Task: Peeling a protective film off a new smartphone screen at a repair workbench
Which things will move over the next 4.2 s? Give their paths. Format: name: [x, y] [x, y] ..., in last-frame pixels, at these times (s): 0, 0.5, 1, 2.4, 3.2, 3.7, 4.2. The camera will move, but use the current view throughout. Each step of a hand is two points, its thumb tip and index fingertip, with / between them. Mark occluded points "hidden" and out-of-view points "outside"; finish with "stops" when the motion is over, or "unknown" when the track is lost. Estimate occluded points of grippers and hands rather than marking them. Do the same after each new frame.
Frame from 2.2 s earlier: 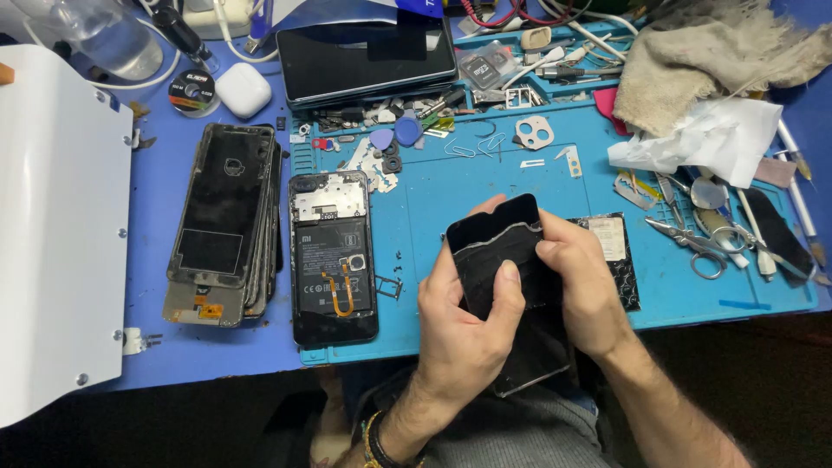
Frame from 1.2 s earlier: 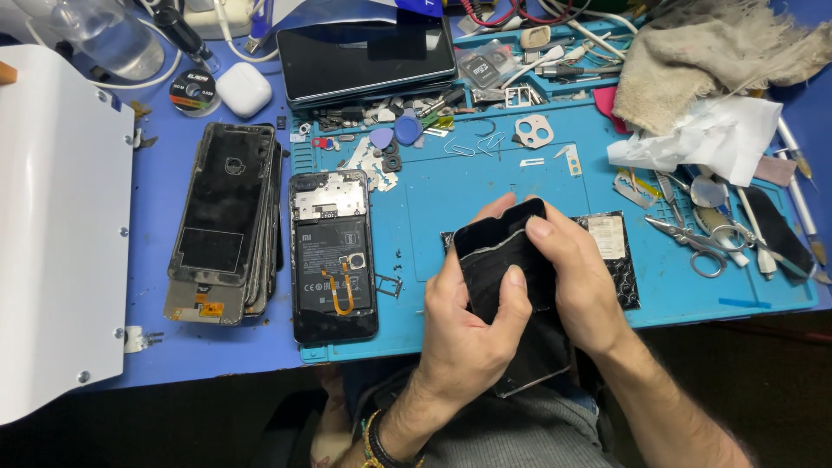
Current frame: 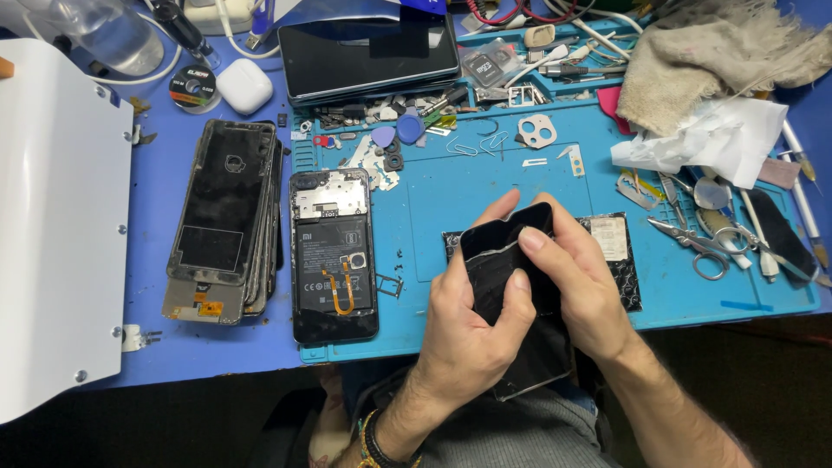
left hand: [524, 277]/[510, 200] [523, 273]/[507, 198] [523, 270]/[506, 198] [524, 269]/[505, 193] [522, 271]/[508, 195] [531, 279]/[501, 192] [515, 276]/[490, 193]
right hand: [525, 232]/[536, 254] [521, 229]/[535, 251] [516, 224]/[532, 251] [506, 246]/[526, 248] [512, 243]/[516, 241] [489, 244]/[520, 242] [536, 224]/[532, 245]

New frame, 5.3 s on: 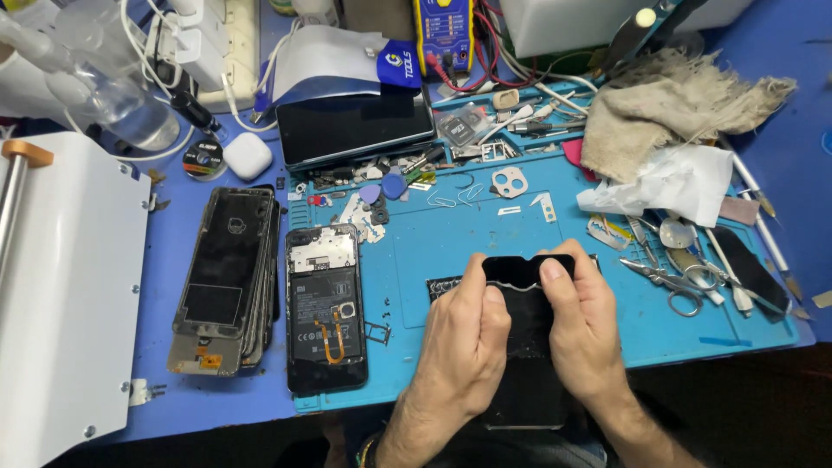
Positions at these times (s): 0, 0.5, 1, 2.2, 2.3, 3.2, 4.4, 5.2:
left hand: [492, 289]/[497, 282] [494, 294]/[507, 289] [496, 280]/[504, 295] [483, 273]/[484, 308] [500, 273]/[485, 318] [464, 285]/[483, 317] [496, 282]/[494, 307] [489, 281]/[489, 314]
right hand: [552, 265]/[538, 283] [550, 264]/[535, 285] [550, 260]/[541, 286] [551, 257]/[542, 281] [550, 258]/[541, 284] [564, 257]/[556, 279] [562, 262]/[557, 286] [558, 262]/[553, 285]

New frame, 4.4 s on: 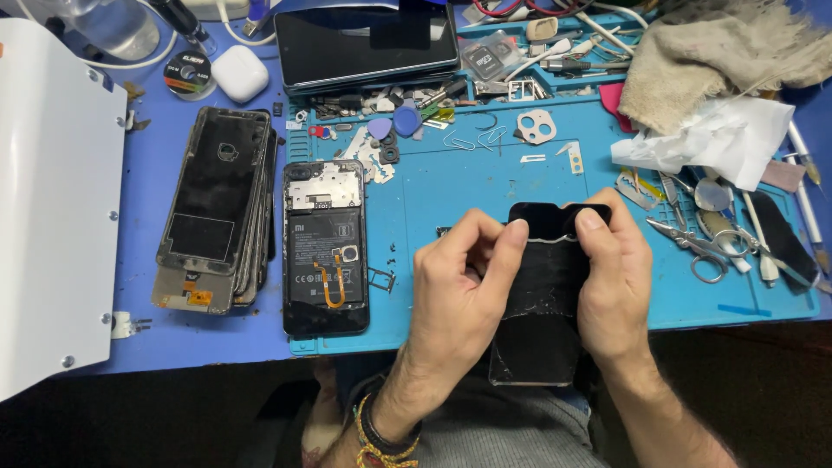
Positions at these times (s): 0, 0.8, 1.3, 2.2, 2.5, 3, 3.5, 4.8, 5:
left hand: [523, 229]/[515, 258] [516, 227]/[510, 265] [494, 227]/[514, 255] [518, 228]/[511, 263] [516, 235]/[517, 260] [518, 240]/[520, 252] [520, 228]/[508, 270] [522, 236]/[513, 261] [527, 230]/[510, 268]

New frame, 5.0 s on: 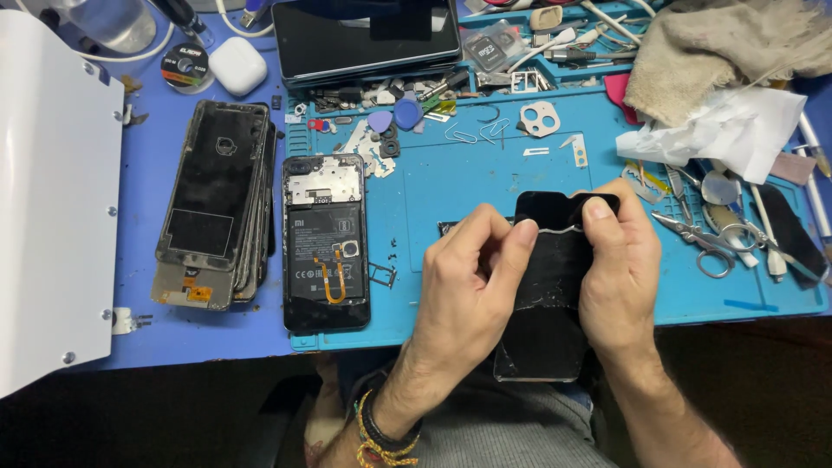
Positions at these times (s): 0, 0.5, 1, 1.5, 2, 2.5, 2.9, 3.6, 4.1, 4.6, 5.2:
black smartphone screen with film: [551, 287] [564, 283] [555, 285] [590, 279] [684, 303] [667, 301] [655, 300] [650, 294] [639, 290] [567, 277] [544, 284]
left hand: [529, 224]/[512, 263] [494, 226]/[523, 248] [532, 238]/[514, 261] [482, 223]/[511, 228] [530, 242]/[534, 251] [497, 211]/[540, 174] [506, 208]/[533, 195] [499, 207]/[526, 195] [502, 195]/[533, 168] [567, 260]/[568, 228] [544, 261]/[557, 234]
right hand: [602, 200]/[589, 225] [616, 195]/[600, 215] [601, 201]/[598, 232] [650, 194]/[631, 221] [786, 212]/[734, 254] [753, 207]/[714, 226] [743, 206]/[715, 208] [728, 200]/[705, 222] [723, 196]/[693, 199] [662, 184]/[648, 142] [529, 221]/[532, 192]

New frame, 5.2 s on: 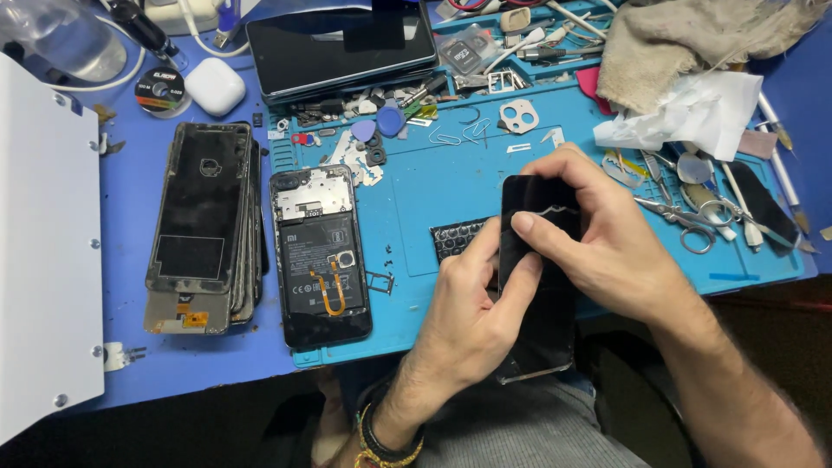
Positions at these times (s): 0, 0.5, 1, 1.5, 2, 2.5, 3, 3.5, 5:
left hand: [537, 255]/[547, 227] [535, 254]/[539, 240] [532, 255]/[537, 241] [529, 256]/[537, 241] [532, 259]/[536, 240] [533, 258]/[533, 223] [533, 258]/[535, 231] stops
right hand: [518, 217]/[518, 189] [515, 217]/[514, 186] [519, 216]/[514, 187] [516, 218]/[508, 178] [521, 218]/[541, 166] [521, 219]/[550, 169] [520, 221]/[546, 163] [514, 222]/[543, 155] [536, 229]/[563, 183]

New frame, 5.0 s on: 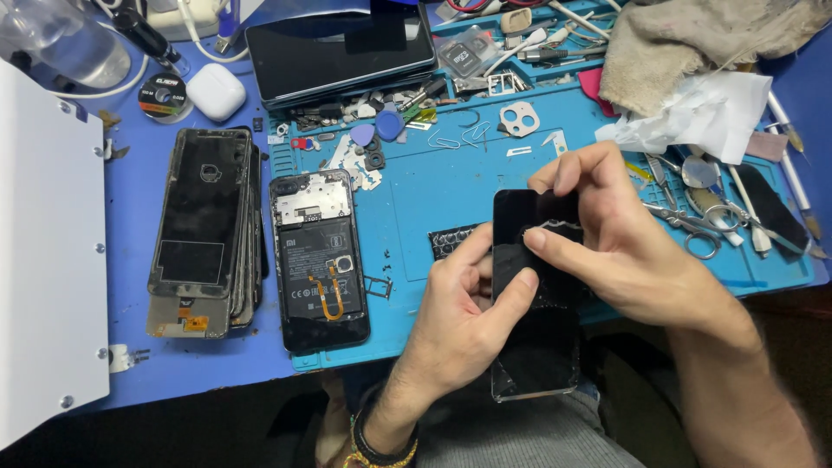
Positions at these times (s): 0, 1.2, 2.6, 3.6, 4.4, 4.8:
right hand: [535, 235]/[563, 189] [530, 230]/[552, 184] [547, 225]/[558, 187] [543, 220]/[557, 178] [545, 235]/[571, 201] [540, 238]/[565, 202]

